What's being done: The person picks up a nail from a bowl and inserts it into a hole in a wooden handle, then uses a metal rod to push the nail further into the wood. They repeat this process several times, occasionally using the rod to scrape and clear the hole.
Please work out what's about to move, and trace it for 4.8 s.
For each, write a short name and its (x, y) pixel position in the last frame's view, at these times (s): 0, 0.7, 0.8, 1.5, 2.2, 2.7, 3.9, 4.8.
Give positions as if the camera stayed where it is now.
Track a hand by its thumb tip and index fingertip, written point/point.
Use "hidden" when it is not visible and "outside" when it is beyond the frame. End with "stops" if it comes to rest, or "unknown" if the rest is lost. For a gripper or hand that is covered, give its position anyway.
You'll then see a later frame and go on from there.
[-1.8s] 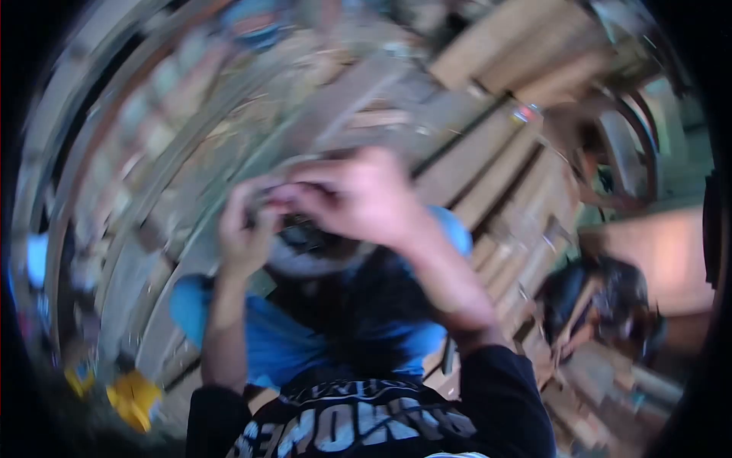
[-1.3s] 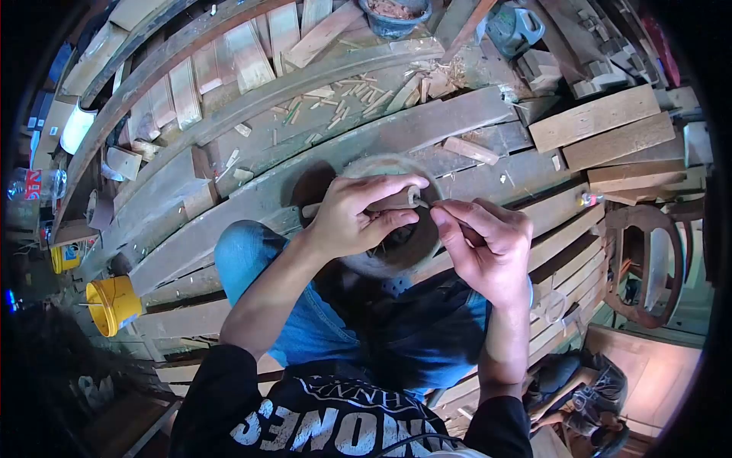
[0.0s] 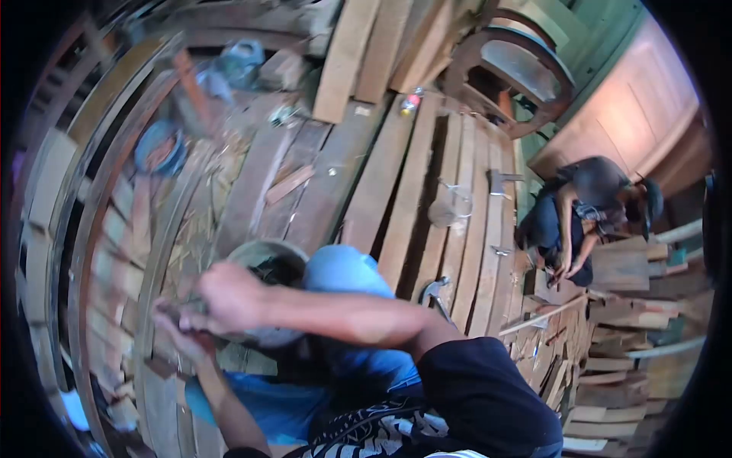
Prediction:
wooden handle: (183, 311) (186, 313) (186, 305) (191, 279) (209, 252) hidden (183, 283) (182, 283)
left hand: (149, 314)/(170, 309) (138, 304)/(150, 300) (133, 300)/(144, 289) (136, 284)/(136, 279) (159, 255)/(160, 254) (165, 284)/(173, 281) (156, 305)/(153, 300) (160, 306)/(152, 301)
right hand: (194, 321)/(197, 297) (233, 320)/(229, 305) (231, 311)/(228, 299) (231, 287)/(235, 284) (240, 274)/(244, 274) (213, 306)/(213, 305) (213, 277)/(218, 276) (227, 276)/(230, 265)

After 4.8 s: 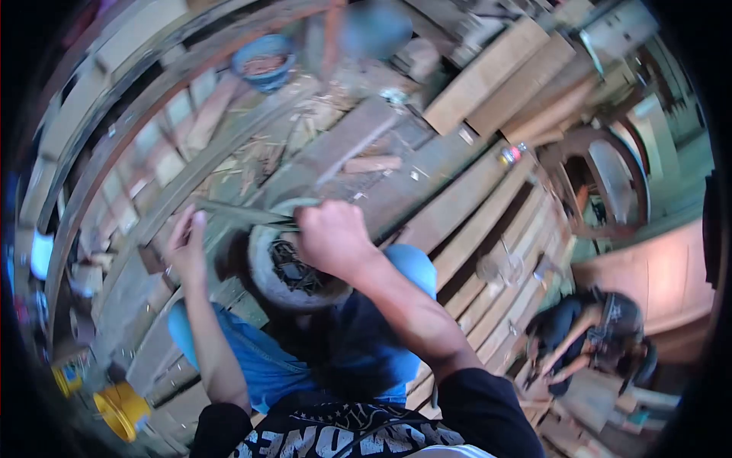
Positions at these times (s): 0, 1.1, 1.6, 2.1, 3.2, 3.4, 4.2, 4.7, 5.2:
wooden handle: (246, 213) (220, 261) (214, 269) (227, 265) (259, 318) (260, 322) (275, 301) (276, 307) (279, 298)
thin metal rod: hidden (250, 247) (256, 253) (252, 255) (281, 311) (277, 316) (288, 296) (286, 303) (275, 293)
left hand: (199, 217)/(191, 207) (207, 244)/(242, 241) (225, 242)/(232, 260) (233, 240)/(243, 260) (274, 294)/(276, 318) (271, 300)/(275, 326) (294, 310)/(294, 299) (301, 308)/(287, 303) (289, 292)/(287, 304)
right hand: (300, 233)/(308, 223) (264, 248)/(274, 251) (264, 261)/(277, 261) (264, 261)/(272, 262) (292, 313)/(310, 309) (287, 320)/(298, 319) (303, 295)/(308, 292) (302, 306)/(318, 311) (284, 294)/(301, 305)

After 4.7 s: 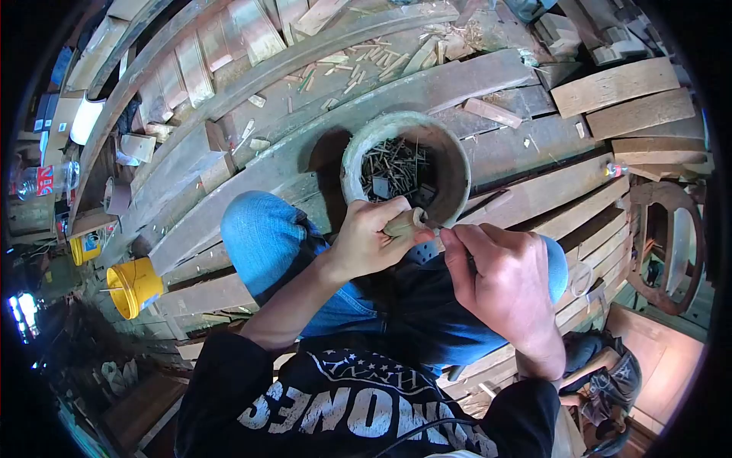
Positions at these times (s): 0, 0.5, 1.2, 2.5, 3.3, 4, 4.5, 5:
wooden handle: (398, 224) (393, 214) (417, 256) (406, 248) (395, 265) (400, 243) (400, 265) (396, 237)
thin metal rod: (432, 226) (411, 207) (434, 247) hidden (523, 220) (417, 246) (516, 185) (418, 239)
left hand: (430, 237)/(415, 224) (410, 211)/(400, 224) (437, 259)/(429, 269) (422, 239)/(408, 253) (424, 265)/(416, 268) (425, 238)/(403, 248) (431, 271)/(417, 271) (410, 233)/(402, 235)
right hand: (455, 237)/(471, 250) (425, 212)/(440, 233) (442, 257)/(456, 268) (461, 225)/(455, 247) (517, 232)/(490, 261) (429, 254)/(444, 265) (513, 195)/(503, 245) (427, 247)/(445, 261)

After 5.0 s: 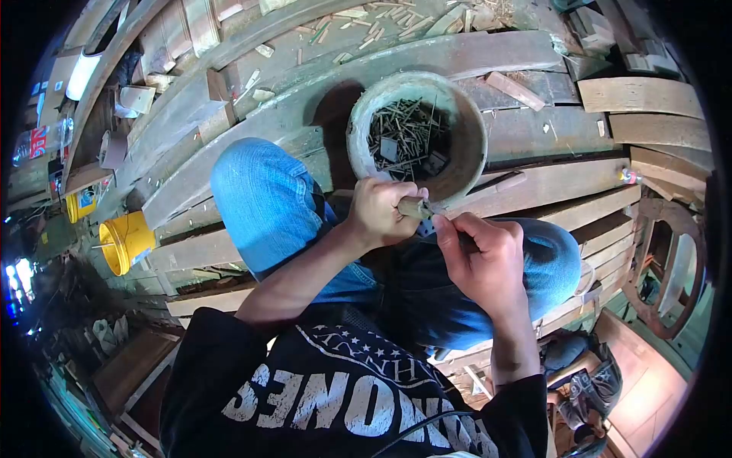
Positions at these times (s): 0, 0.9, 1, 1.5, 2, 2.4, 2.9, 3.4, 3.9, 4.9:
wooden handle: (403, 205) (409, 207) (412, 202) (401, 199) (371, 201) (398, 187) (401, 201) (404, 212) (416, 203) (407, 207)
thin metal rod: (430, 212) (433, 209) (439, 204) (448, 200) (425, 222) (457, 179) (424, 208) (429, 230) (435, 207) (438, 221)
left hand: (420, 203)/(410, 204) (419, 210)/(415, 207) (422, 205)/(415, 204) (415, 188)/(398, 199) (404, 210)/(406, 202) (416, 185)/(400, 193) (417, 198)/(411, 198) (433, 212)/(416, 218) (429, 212)/(430, 202) (427, 210)/(414, 210)
right hand: (440, 222)/(458, 240) (445, 215)/(455, 228) (449, 210)/(457, 224) (457, 210)/(469, 235) (435, 223)/(450, 234) (469, 190)/(471, 226) (435, 213)/(450, 228) (442, 237)/(457, 261) (447, 214)/(459, 236) (447, 233)/(462, 249)

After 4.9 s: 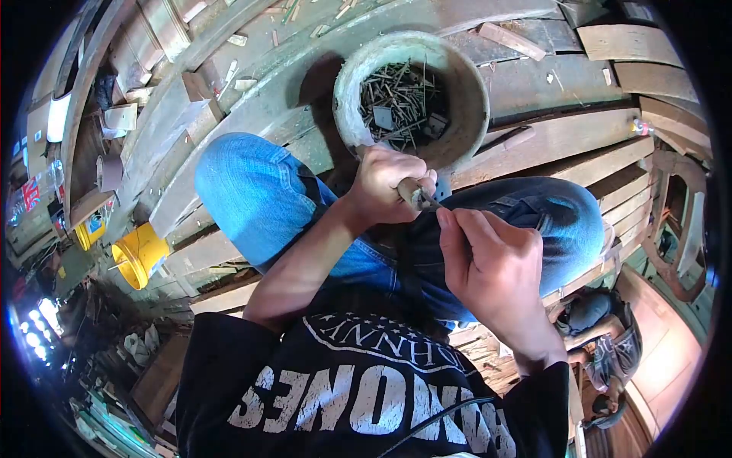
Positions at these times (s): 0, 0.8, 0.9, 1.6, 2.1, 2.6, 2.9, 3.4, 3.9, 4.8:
wooden handle: (403, 185) (373, 172) (373, 173) (370, 168) (374, 178) (368, 168) (380, 172) (388, 141) (402, 142) (390, 134)
thin metal rod: (435, 205) (434, 190) (439, 184) (444, 178) (439, 192) (449, 190) (441, 189) (466, 202) (480, 188) hidden
left hand: (426, 186)/(410, 188) (405, 184)/(407, 178) (406, 173)/(409, 172) (412, 176)/(410, 163) (412, 185)/(411, 177) (409, 180)/(411, 168) (411, 184)/(418, 172) (449, 121)/(369, 147) (452, 125)/(383, 150) (436, 156)/(387, 172)
right hand: (447, 217)/(465, 235) (441, 213)/(460, 221) (452, 200)/(469, 207) (459, 195)/(474, 205) (456, 210)/(467, 215) (464, 204)/(481, 217) (464, 213)/(473, 214) (516, 224)/(522, 229) (524, 220)/(539, 206) (526, 145)/(517, 150)

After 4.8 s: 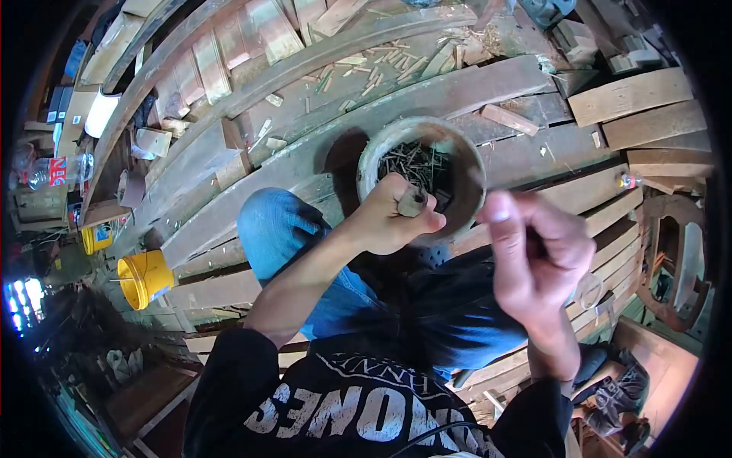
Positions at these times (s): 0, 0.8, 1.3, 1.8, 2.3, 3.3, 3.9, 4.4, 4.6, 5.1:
wooden handle: (409, 203) (430, 234) (435, 272) (450, 283) (422, 267) (407, 247) (391, 237) (392, 233) stops
thin metal rod: hidden (463, 227) (453, 266) (496, 174) (442, 267) (427, 256) (413, 250) (418, 246) (397, 279) (406, 244)
left hand: (440, 219)/(406, 230) (446, 253)/(434, 259) (443, 286)/(418, 295) (455, 301)/(428, 304) (452, 258)/(421, 269) (437, 234)/(414, 244) (424, 222)/(396, 235) (416, 208)/(395, 227) (421, 218)/(403, 233) (416, 212)/(390, 228)
right hand: (487, 203)/(484, 207) (485, 239)/(498, 230) (488, 282)/(495, 273) (506, 183)/(515, 188) (463, 277)/(464, 261) (442, 270)/(456, 266) (432, 256)/(436, 249) (436, 262)/(451, 263) (419, 282)/(446, 283) (427, 255)/(436, 255)

